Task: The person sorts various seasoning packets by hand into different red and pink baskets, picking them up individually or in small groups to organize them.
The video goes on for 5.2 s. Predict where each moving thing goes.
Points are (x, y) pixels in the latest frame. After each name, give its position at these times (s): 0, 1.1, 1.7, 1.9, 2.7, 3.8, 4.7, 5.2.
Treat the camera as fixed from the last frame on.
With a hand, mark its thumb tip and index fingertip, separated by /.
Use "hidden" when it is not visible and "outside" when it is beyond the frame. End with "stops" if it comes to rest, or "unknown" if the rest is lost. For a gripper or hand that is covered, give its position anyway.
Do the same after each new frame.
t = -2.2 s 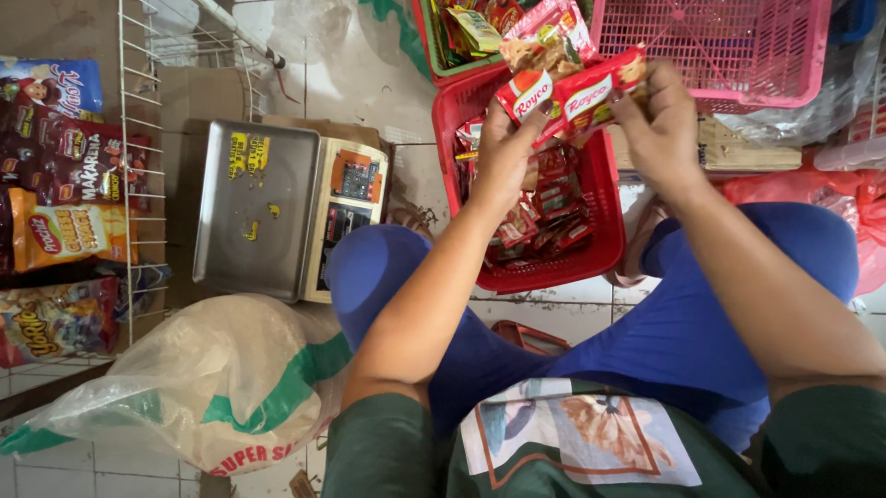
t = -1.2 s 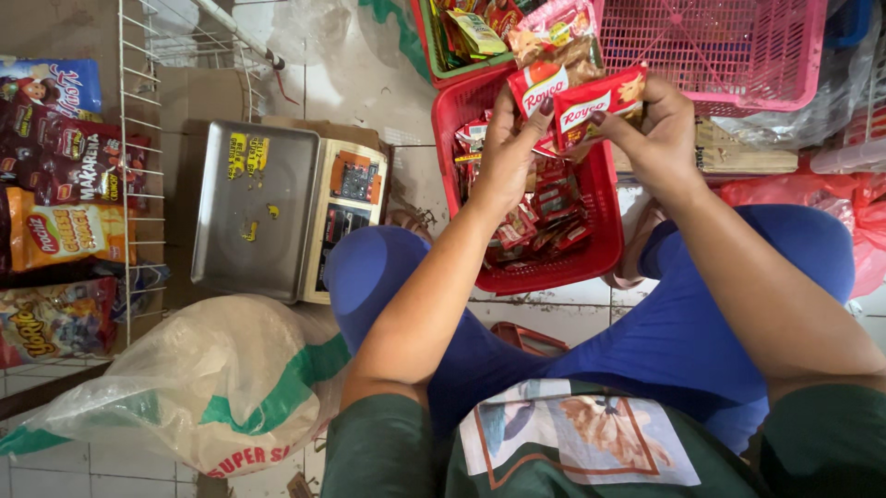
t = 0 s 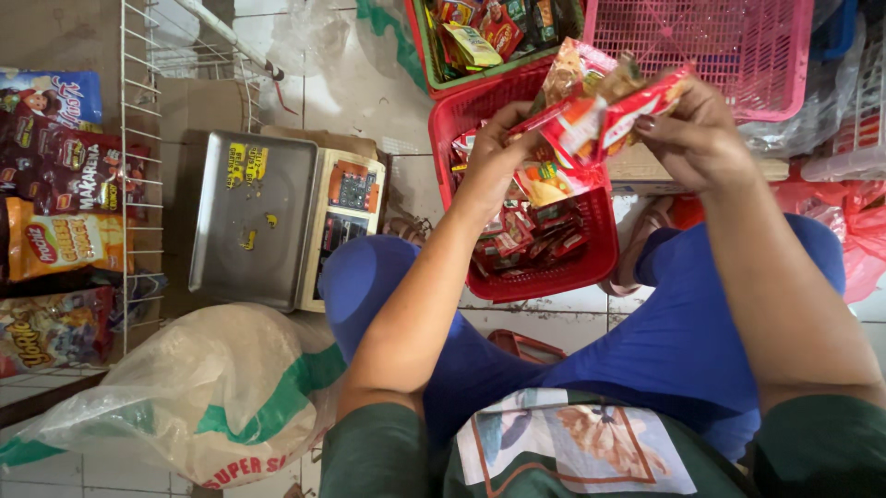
bunch of red Royco seasoning packets: (588, 122) (593, 105) (575, 154) (584, 176) (666, 91) (653, 93) (596, 108) (577, 121)
left hand: (538, 132)/(542, 112) (537, 130)/(539, 117) (550, 147)/(549, 133) (551, 175)/(558, 157) (504, 125)/(501, 104) (489, 112)/(504, 91) (518, 118)/(547, 112) (532, 123)/(546, 116)
right hand: (644, 120)/(646, 106) (662, 88)/(666, 57) (719, 83)/(727, 47) (652, 168)/(637, 143) (688, 101)/(690, 86) (664, 100)/(663, 87) (626, 102)/(628, 85) (594, 117)/(595, 103)

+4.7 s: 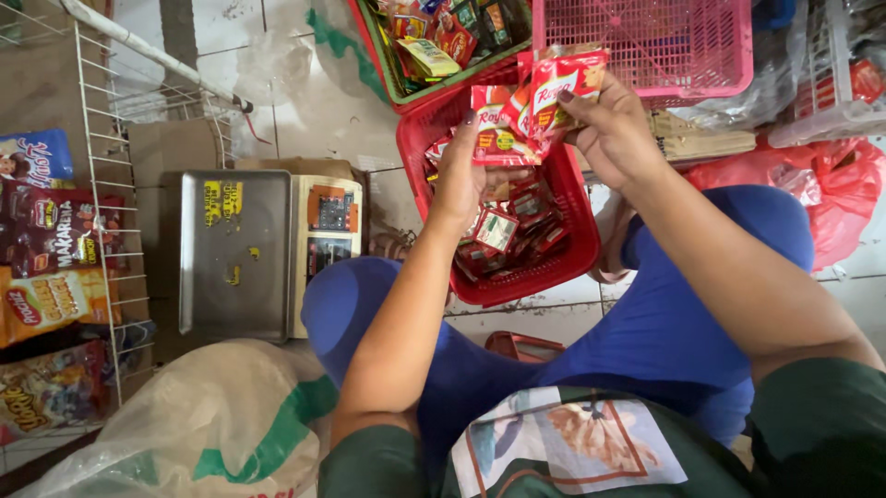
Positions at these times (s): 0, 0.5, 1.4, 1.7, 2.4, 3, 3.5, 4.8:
bunch of red Royco seasoning packets: (540, 105) (526, 120) (515, 129) (511, 120) (512, 125) (555, 82) (509, 136) hidden
left hand: (466, 124)/(496, 114) (481, 127)/(497, 118) (471, 119)/(509, 111) (474, 123)/(493, 109) (485, 128)/(489, 113) (468, 121)/(490, 110) (491, 130)/(502, 126) (467, 144)/(468, 131)
right hand: (568, 96)/(567, 79) (542, 114)/(541, 100) (526, 150)/(531, 68) (535, 136)/(547, 86) (550, 132)/(547, 122) (600, 80)/(598, 61) (520, 138)/(546, 135) unknown

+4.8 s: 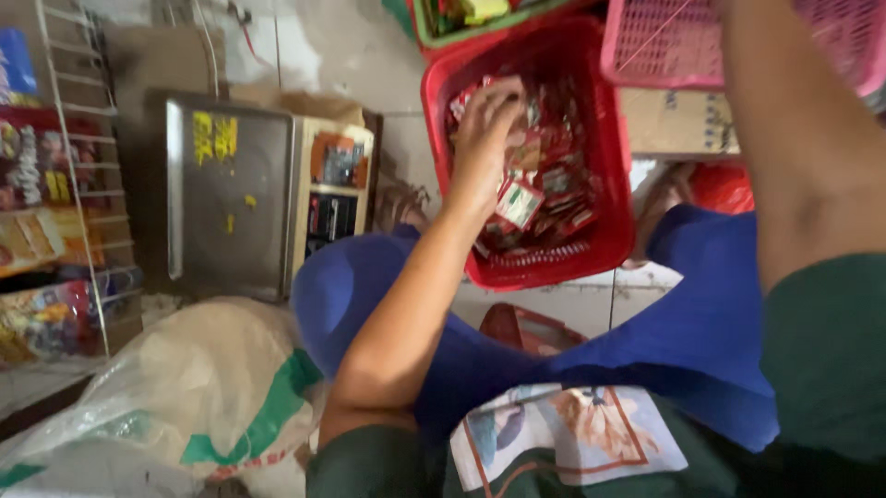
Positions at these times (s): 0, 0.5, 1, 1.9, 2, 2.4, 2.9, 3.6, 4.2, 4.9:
bunch of red Royco seasoning packets: hidden hidden hidden hidden hidden hidden (538, 170) (588, 80) (559, 109) (485, 75)
green and white seasoning packet: hidden hidden hidden hidden hidden hidden hidden (650, 65) (583, 82) (621, 28)
red-edged dark seasoning packet: hidden hidden hidden hidden hidden hidden hidden (606, 109) (580, 142) (609, 105)
left hand: (512, 107)/(513, 89) (506, 105)/(511, 87) (501, 116)/(490, 100) (494, 149)/(470, 134) (494, 150)/(468, 135) (496, 150)/(471, 136) (519, 130)/(495, 112) (589, 124)/(517, 50) (541, 91)/(542, 67) (454, 80)/(473, 38)

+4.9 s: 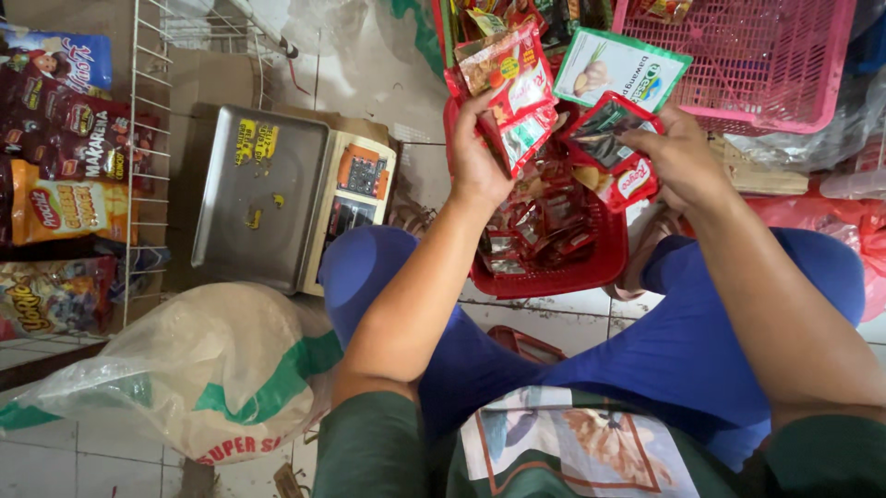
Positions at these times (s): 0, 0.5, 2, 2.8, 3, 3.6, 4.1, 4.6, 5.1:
bunch of red Royco seasoning packets: (509, 94) (548, 108) (601, 103) (606, 108) (601, 109) (584, 150) (582, 126) (587, 133) (593, 110)
left hand: (485, 94)/(502, 66) (517, 103)/(545, 93) (554, 132)/(551, 115) (552, 130)/(555, 123) (554, 130)/(558, 123) (574, 146)/(584, 133) (558, 130)/(564, 122) (568, 137)/(572, 121) (546, 121)/(544, 102)
right hand: (619, 136)/(616, 108) (607, 124)/(601, 94) (680, 114)/(698, 63) (683, 95)/(690, 61) (702, 83)/(715, 47) (621, 157)/(611, 141) (613, 124)/(633, 100) (621, 138)/(643, 109) (668, 111)/(666, 94)

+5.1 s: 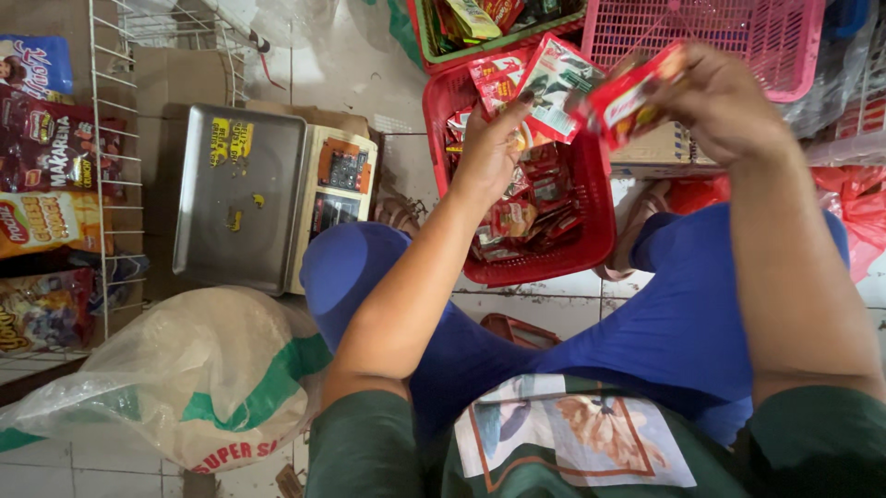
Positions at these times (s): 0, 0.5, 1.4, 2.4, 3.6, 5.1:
bunch of red Royco seasoning packets: (570, 94) (573, 90) (565, 113) (552, 141) (564, 74) (604, 72)
left hand: (523, 107)/(520, 87) (516, 95)/(526, 84) (522, 104)/(525, 96) (527, 115)/(543, 124) (508, 93)/(529, 79) (479, 83)/(522, 70)
right hand: (646, 91)/(644, 74) (637, 85)/(637, 62) (633, 109)/(632, 82) (579, 166)/(574, 129) (614, 75)/(601, 50) (682, 47)/(680, 16)

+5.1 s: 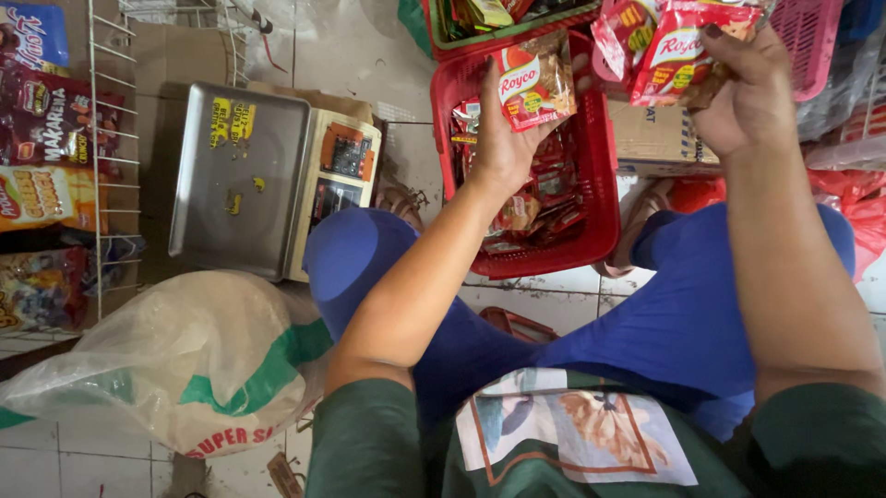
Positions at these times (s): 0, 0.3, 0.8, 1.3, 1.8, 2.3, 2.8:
bunch of red Royco seasoning packets: (623, 62) (599, 98) (569, 119) (573, 134) (575, 147) (575, 145) (584, 147)
left hand: (494, 70)/(537, 58) (543, 82)/(580, 88) (560, 110)/(585, 102) (584, 144)/(597, 131) (573, 120)/(589, 120) (569, 121)/(591, 122) (589, 149)/(597, 116)
right hand: (706, 39)/(705, 7) (628, 93)/(639, 47) (592, 110)/(618, 46) (575, 193)/(583, 62) (574, 189)/(581, 73) (579, 188)/(585, 69) (602, 176)/(592, 104)

